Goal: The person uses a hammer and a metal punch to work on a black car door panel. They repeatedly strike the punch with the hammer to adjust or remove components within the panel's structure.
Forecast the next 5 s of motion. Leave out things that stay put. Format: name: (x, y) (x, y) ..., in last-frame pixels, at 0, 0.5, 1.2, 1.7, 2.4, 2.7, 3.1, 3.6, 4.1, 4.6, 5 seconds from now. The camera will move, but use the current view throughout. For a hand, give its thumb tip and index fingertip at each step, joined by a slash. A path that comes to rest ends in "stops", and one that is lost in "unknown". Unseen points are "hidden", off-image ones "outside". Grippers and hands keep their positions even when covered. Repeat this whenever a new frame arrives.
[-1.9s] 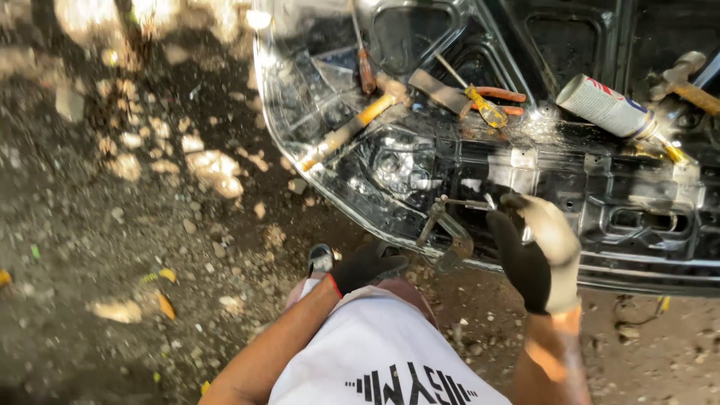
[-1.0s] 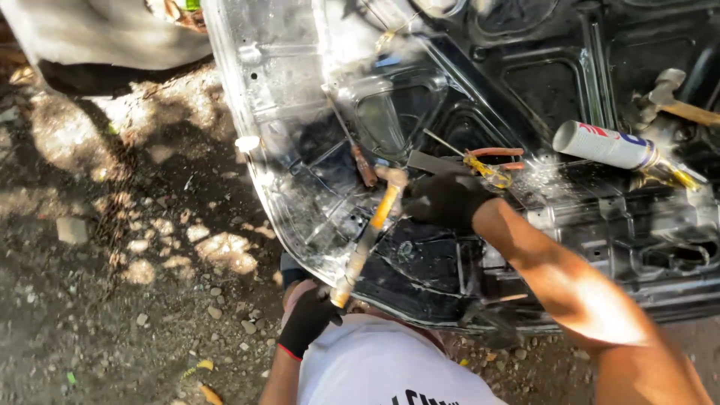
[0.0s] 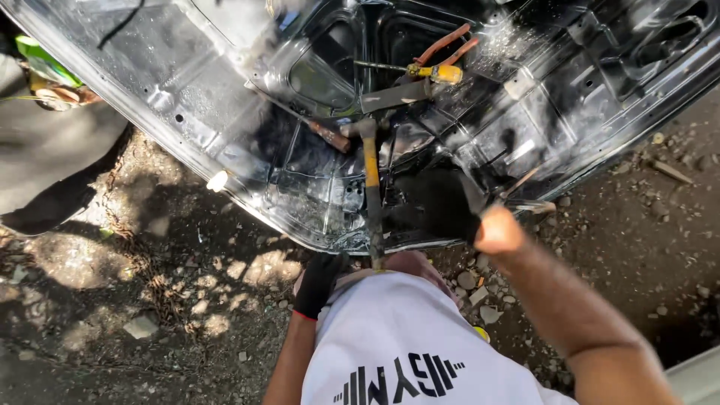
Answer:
brown-handled flat chisel: (308, 123) (308, 123) (293, 114) (439, 297) (385, 301) (376, 310) (371, 325) (388, 360) (380, 338) (388, 322) (402, 343)
left hand: (335, 273)/(341, 255) (340, 265)/(339, 255) (332, 282)/(331, 252) (324, 286)/(329, 256) (348, 276)/(350, 243) (347, 284)/(349, 244) (351, 277)/(350, 259) (352, 253)/(356, 239) (351, 239)/(363, 227) (343, 246)/(344, 233) (335, 309)/(340, 278)
right hand: (400, 210)/(396, 188) (387, 259)/(380, 251) (314, 133)/(315, 124) (431, 323)/(421, 311) (383, 313)/(378, 310) (375, 326)/(371, 322) (364, 349)/(369, 326) (373, 348)/(386, 349) (374, 322)/(375, 332) (384, 326)/(389, 316) (438, 347)/(418, 346)

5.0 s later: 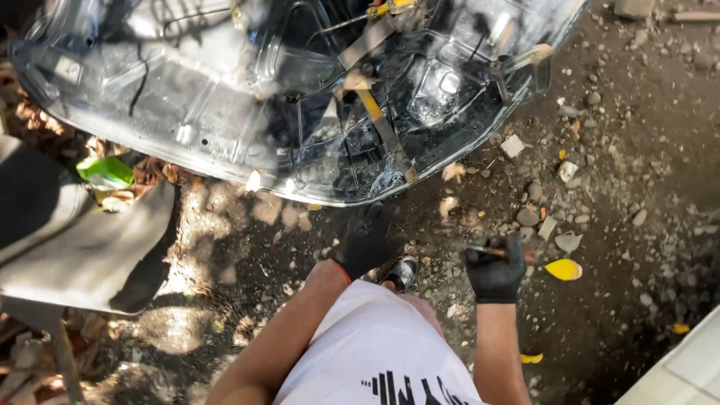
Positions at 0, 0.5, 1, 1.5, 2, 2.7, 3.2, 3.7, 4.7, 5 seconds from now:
yellow-handled ball-peen hammer: (381, 125) (381, 125) (382, 112) (460, 218) (423, 202) (465, 230) (444, 195) (431, 190) (422, 208) (417, 214)
brown-handled flat chisel: (478, 249) (343, 250) (294, 223) (343, 211) (345, 197) (360, 215) (355, 198) (344, 198) (354, 200) (338, 203)
left hand: (402, 241)/(394, 210) (352, 259)/(356, 261) (308, 228)/(312, 217) (355, 197)/(358, 206) (361, 190)/(362, 193) (373, 200)/(375, 188) (371, 194)/(375, 199) (363, 194)/(364, 192) (365, 196)/(368, 187) (344, 197)/(348, 195)
right hand: (515, 238)/(494, 244) (412, 186)/(415, 179) (393, 181)/(386, 175) (453, 241)/(448, 246) (419, 234)/(420, 232) (441, 236)/(441, 238) (432, 223)/(434, 224) (425, 216)/(428, 213) (409, 219)/(418, 216) (402, 233)/(407, 227)

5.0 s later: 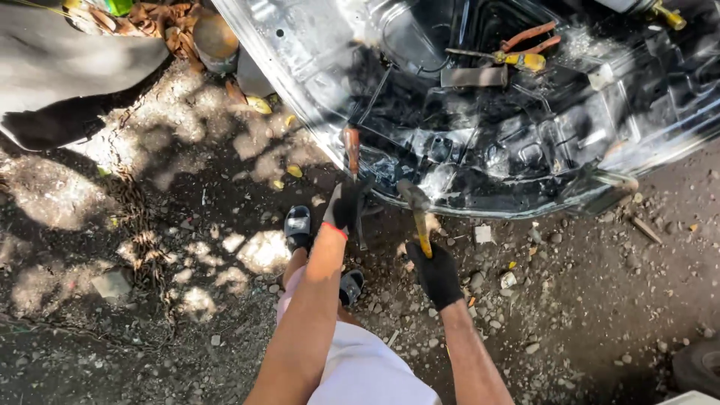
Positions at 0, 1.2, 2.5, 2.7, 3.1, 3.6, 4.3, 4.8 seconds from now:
yellow-handled ball-peen hammer: (424, 239) (376, 194) (363, 145) (368, 142) (342, 151) (365, 138) (360, 146) (342, 146)
brown-handled flat chisel: (356, 182) (315, 174) (318, 170) (320, 169) (327, 171) (332, 179) (333, 175) (334, 181)
left hand: (367, 180)/(370, 181) (321, 173)/(326, 170) (325, 156)/(340, 165) (317, 154)/(333, 155) (323, 153)/(342, 148) (314, 151)/(335, 141) (325, 150)/(333, 138) (318, 146)/(328, 136)
right hand: (409, 247)/(412, 245) (378, 206)/(373, 217) (365, 163)/(361, 170) (367, 150)/(360, 146) (341, 152)/(337, 165) (355, 150)/(352, 160) (354, 161)/(353, 168) (339, 157)/(344, 166)

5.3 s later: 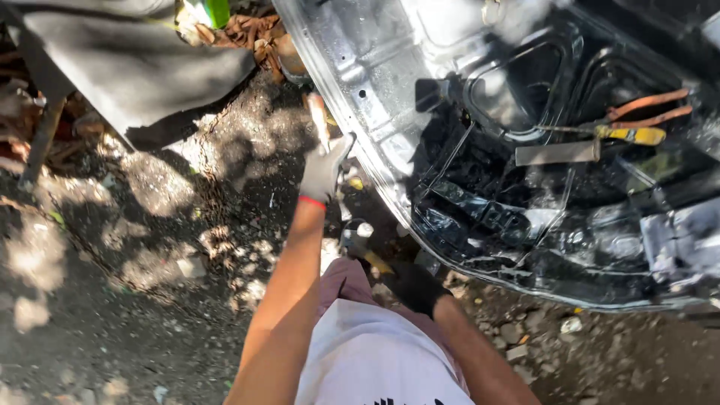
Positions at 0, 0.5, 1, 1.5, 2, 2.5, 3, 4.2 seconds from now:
yellow-handled ball-peen hammer: (380, 264) (362, 239) (367, 250) (437, 323) (344, 312) (313, 233) (276, 216) (272, 210)
brown-handled flat chisel: (326, 144) (325, 158) (330, 165) (342, 160) (429, 131) (465, 153) (461, 148) (425, 164)
left hand: (344, 143)/(350, 144) (350, 126)/(352, 126) (354, 128)/(358, 131) (341, 181)/(344, 172) (435, 152)/(442, 146) (439, 187)/(458, 185) (429, 176)/(456, 169) (432, 183)/(455, 196)
right hand: (384, 275)/(385, 270) (363, 248)/(360, 228) (374, 270)/(371, 260) (430, 322)/(416, 326) (345, 309)/(334, 305) (335, 240)/(328, 230) (299, 226)/(295, 213) (294, 228)/(285, 210)

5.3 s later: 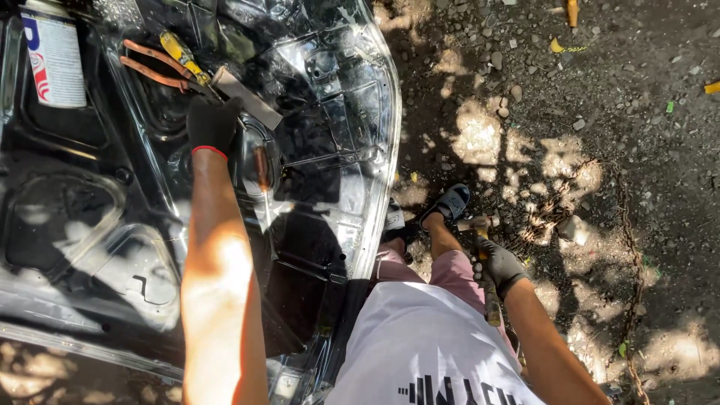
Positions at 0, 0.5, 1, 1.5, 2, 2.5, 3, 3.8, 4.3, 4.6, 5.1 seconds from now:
yellow-handled ball-peen hammer: (486, 259) (486, 265) (476, 249) (471, 240) (459, 244) (466, 263) (466, 244) (476, 249) (505, 320) (420, 255) (470, 250)
yellow-handled screwdriver: (200, 77) (194, 116) (346, 178) (358, 185) (360, 187) (378, 191) (371, 178) (363, 191) (366, 198) (371, 184) (362, 181)
left hand: (234, 102)/(221, 111) (218, 138)/(217, 142) (353, 199)/(355, 191) (373, 198)/(379, 197) (376, 195)/(378, 193) (379, 194)/(380, 195) (378, 187)/(378, 192) (373, 197)/(372, 201) (374, 199)/(379, 195) (373, 189)/(379, 184) (372, 191)/(374, 190)
right hand: (481, 239)/(473, 254) (482, 240)/(476, 252) (471, 229)/(462, 237) (460, 240)/(446, 237) (444, 255)/(445, 247) (457, 282)/(450, 250) (458, 260)/(453, 235) (472, 264)/(469, 233) (480, 333)/(463, 275) (423, 268)/(435, 256) (469, 267)/(473, 241)

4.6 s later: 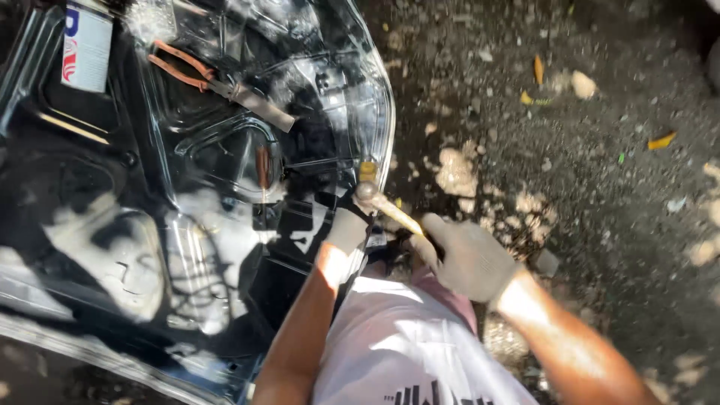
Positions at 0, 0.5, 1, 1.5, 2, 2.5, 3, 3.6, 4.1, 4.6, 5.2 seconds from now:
yellow-handled ball-peen hammer: (412, 227) (456, 228) (460, 228) (445, 203) (447, 241) (435, 243) (441, 240) (434, 213) (411, 182) (431, 203) (412, 216)
left hand: (367, 185)/(373, 182) (366, 189)/(367, 189) (373, 197)/(370, 197) (367, 199)/(366, 198) (370, 197)/(370, 199) (370, 194)/(371, 198) (372, 191)/(375, 196) (371, 189)/(373, 194) (363, 180)/(375, 184) (369, 195)/(367, 200) (373, 201)/(370, 205)
right hand: (415, 237)/(425, 231) (455, 241)/(458, 222) (462, 246)/(461, 222) (442, 218)/(446, 215) (446, 218)/(434, 213) (428, 230)/(419, 231) (435, 221)/(428, 232) (425, 222)/(433, 229) (410, 204)/(426, 197) (426, 220)/(439, 211) (393, 226)/(407, 211)

